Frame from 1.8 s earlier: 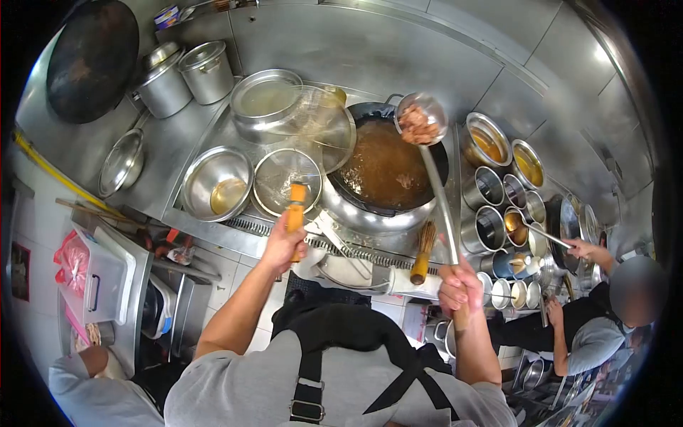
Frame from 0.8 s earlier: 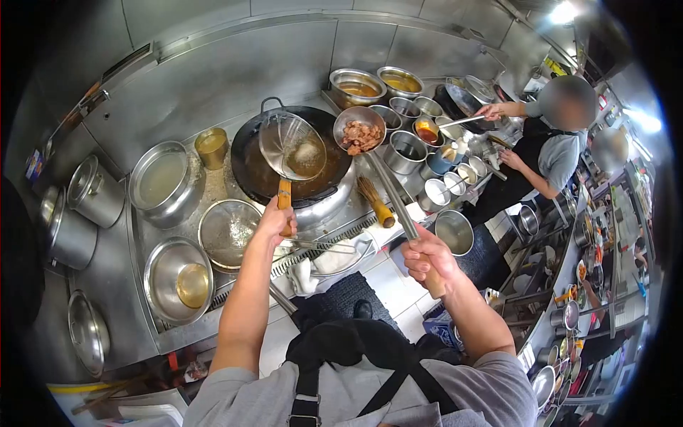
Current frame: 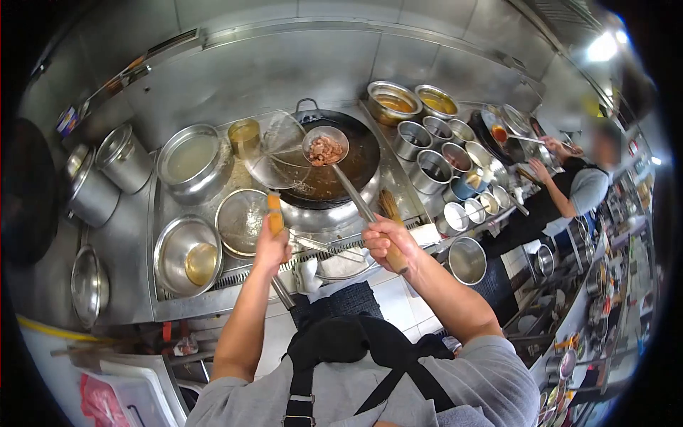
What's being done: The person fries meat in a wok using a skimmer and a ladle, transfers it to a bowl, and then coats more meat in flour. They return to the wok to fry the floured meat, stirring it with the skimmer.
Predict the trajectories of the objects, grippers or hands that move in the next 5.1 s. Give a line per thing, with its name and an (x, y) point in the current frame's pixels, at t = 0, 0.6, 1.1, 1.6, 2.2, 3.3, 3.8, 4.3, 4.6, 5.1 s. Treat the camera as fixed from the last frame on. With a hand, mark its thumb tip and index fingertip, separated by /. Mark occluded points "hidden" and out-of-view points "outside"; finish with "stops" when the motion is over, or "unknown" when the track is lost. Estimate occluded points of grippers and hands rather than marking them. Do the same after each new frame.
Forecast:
wire spider strainer with wooden handle: (277, 152) (181, 256) hidden hidden hidden hidden (184, 252) stops
long steel ladle: (326, 147) (340, 140) (536, 243) outside outside (540, 387) (449, 233) (408, 195) (400, 196) (400, 196)
browned meat pieces: (324, 151) (339, 144) (525, 237) outside outside outside outside outside outside hidden
small flour-dusted steel bowl: hidden hidden outside outside outside (473, 389) (340, 308) (298, 263) (322, 264) (345, 278)
flour-coated meat pieces: hidden hidden hidden hidden outside (487, 399) (352, 317) (311, 263) (337, 262) (359, 275)
left hand: (287, 233)/(275, 212) (205, 321)/(197, 310) (307, 234)/(314, 219) (387, 318)/(397, 312) (458, 374)/(463, 369) (475, 379)/(474, 378) (318, 311)/(317, 313) (279, 269)/(280, 273) (310, 268)/(309, 270) (345, 275)/(343, 273)
right hand: (372, 221)/(364, 211) (389, 220)/(386, 211) (498, 343)/(505, 328) outside outside outside (478, 358)/(487, 330) (431, 279)/(439, 256) (432, 274)/(437, 263) (437, 263)/(442, 258)

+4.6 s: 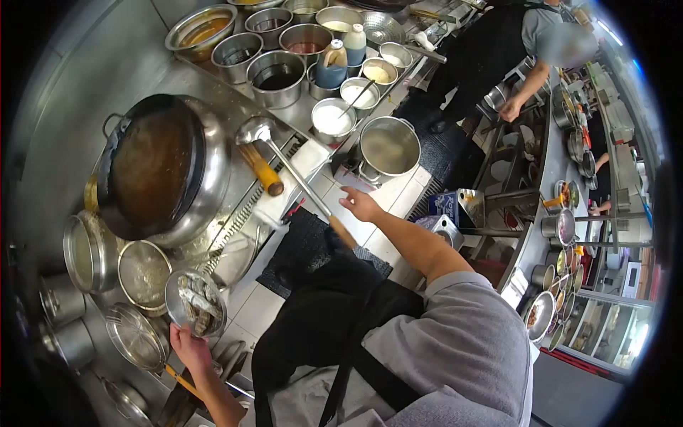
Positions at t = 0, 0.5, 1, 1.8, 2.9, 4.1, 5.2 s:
small flour-dusted steel bowl: (195, 303) (227, 296) (233, 284) (226, 264) (120, 273) (139, 286) (134, 286)
flour-coated meat pieces: (198, 303) (231, 298) (236, 286) (230, 263) (137, 256) (124, 202) (135, 190)
metal tongs: hidden hidden (351, 173) (378, 173) (126, 265) (105, 203) (97, 218)
left hand: (185, 324)/(186, 325) (216, 308)/(217, 301) (222, 295)/(223, 289) (209, 283)/(211, 280) (122, 284)/(129, 292) (135, 302)/(140, 307) (132, 299)/(135, 302)
right hand: (341, 203)/(342, 183) (353, 170)/(357, 159) (361, 171)/(356, 162) (395, 167)/(400, 155) (134, 254)/(129, 235) (114, 185)/(105, 179) (103, 190)/(95, 191)

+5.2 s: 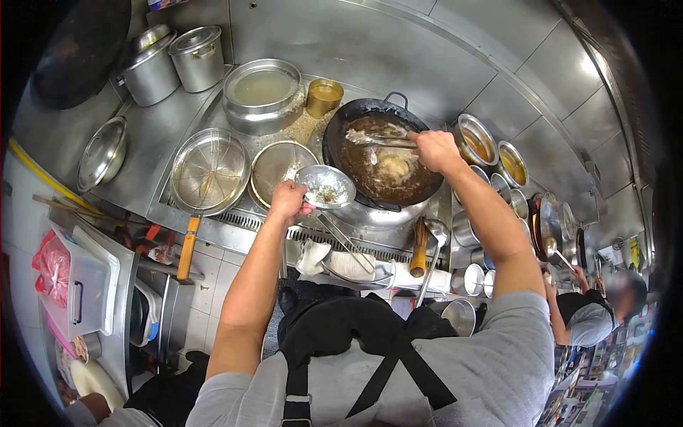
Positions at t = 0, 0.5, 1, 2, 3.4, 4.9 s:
small flour-dusted steel bowl: (324, 187) (306, 180) (320, 212) (415, 293) outside outside
metal tongs: (385, 141) (433, 110) (351, 222) (502, 303) outside outside
left hand: (306, 184)/(302, 188) (294, 187)/(292, 192) (310, 221)/(304, 229) (374, 286)/(369, 286) outside (394, 425)/(397, 422)
right hand: (420, 151)/(411, 138) (461, 134)/(464, 116) (381, 233)/(386, 219) (489, 331)/(487, 324) outside outside

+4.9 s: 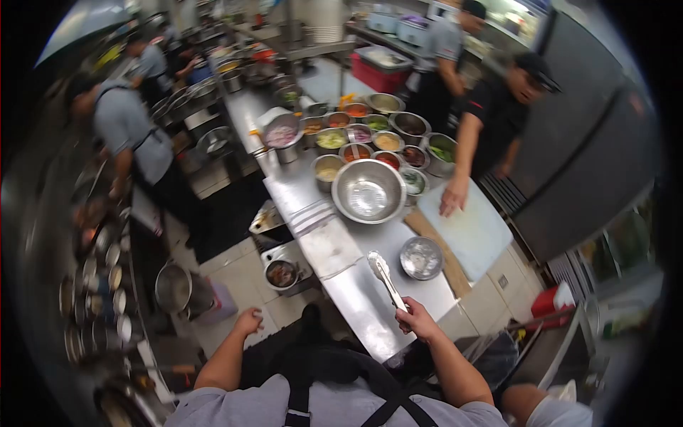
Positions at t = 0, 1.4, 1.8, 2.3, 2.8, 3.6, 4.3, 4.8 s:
metal tongs: (387, 283) (188, 313) (155, 364) outside hidden hidden outside outside
left hand: (261, 317)/(260, 311) (219, 426)/outside outside outside unknown
right hand: (395, 309)/(395, 303) (208, 324)/(208, 314) (172, 368)/(168, 358) outside unknown

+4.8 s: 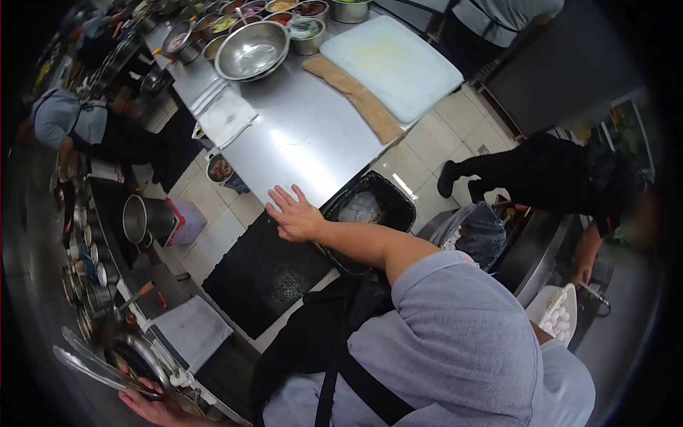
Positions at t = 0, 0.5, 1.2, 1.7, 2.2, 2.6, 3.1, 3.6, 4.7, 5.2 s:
metal tongs: (105, 368) (89, 264) (58, 253) (103, 352) (142, 339) (149, 297) (203, 272) (179, 245) (157, 230) (136, 233)
fine mesh skimmer with metal handle: (187, 412) (187, 412) (187, 412) (187, 412) (187, 412) (187, 412) (187, 412) (185, 409) (140, 390) (142, 389)
left hand: (126, 385)/(123, 373) (99, 282)/(102, 272) (82, 282)/(82, 273) (123, 355)/(117, 343) (165, 337)/(159, 334) (152, 356)/(148, 357) (152, 359)/(151, 358) (170, 401)/(166, 399) (155, 406)/(159, 406) (157, 396)/(149, 398)
right hand: (282, 227)/(271, 201) (282, 230)/(268, 204) (286, 222)/(268, 200) (212, 259)/(185, 239) (183, 348)/(162, 335) (179, 312)/(167, 299) (226, 296)/(218, 279) (217, 267)/(197, 252) (191, 252)/(174, 239) (164, 257)/(152, 242)

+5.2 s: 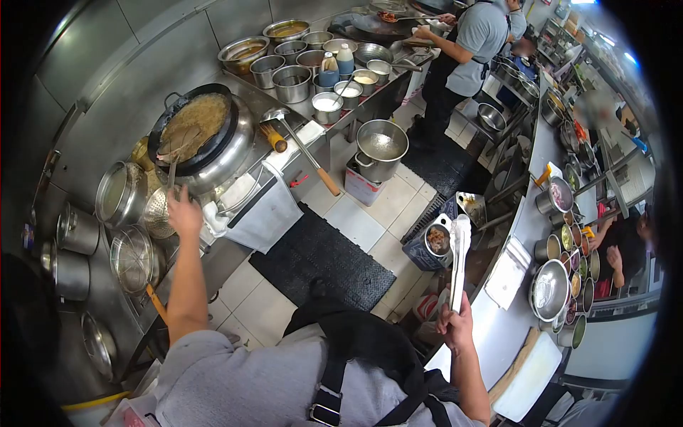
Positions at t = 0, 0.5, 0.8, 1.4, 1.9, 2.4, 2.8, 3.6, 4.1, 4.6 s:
metal tongs: (459, 264) (455, 275) (437, 272) (401, 218) (368, 161) hidden hidden hidden hidden hidden
fine mesh skimmer with metal handle: (181, 140) (179, 143) (179, 143) (179, 143) (179, 143) (179, 143) (179, 143) (183, 134) (172, 102) (176, 88)
white towel: (264, 217) (264, 217) (264, 217) (264, 217) (264, 237) (275, 248) (268, 215) stops
left hand: (193, 205)/(185, 189) (273, 300)/(270, 289) (257, 284)/(256, 276) (249, 232)/(241, 233) (269, 269)/(265, 274) (278, 308)/(277, 307) (155, 309)/(145, 308) (165, 181)/(169, 182) (207, 138)/(203, 135) (241, 161)/(205, 162)
right hand: (444, 313)/(448, 283) (454, 295)/(450, 296) (438, 285)/(438, 284) (410, 238)/(417, 231) (379, 166)/(381, 163) (374, 181)/(368, 176) (370, 162)/(365, 159) (199, 204)/(185, 189) (211, 139)/(213, 138) (217, 153)/(217, 154)

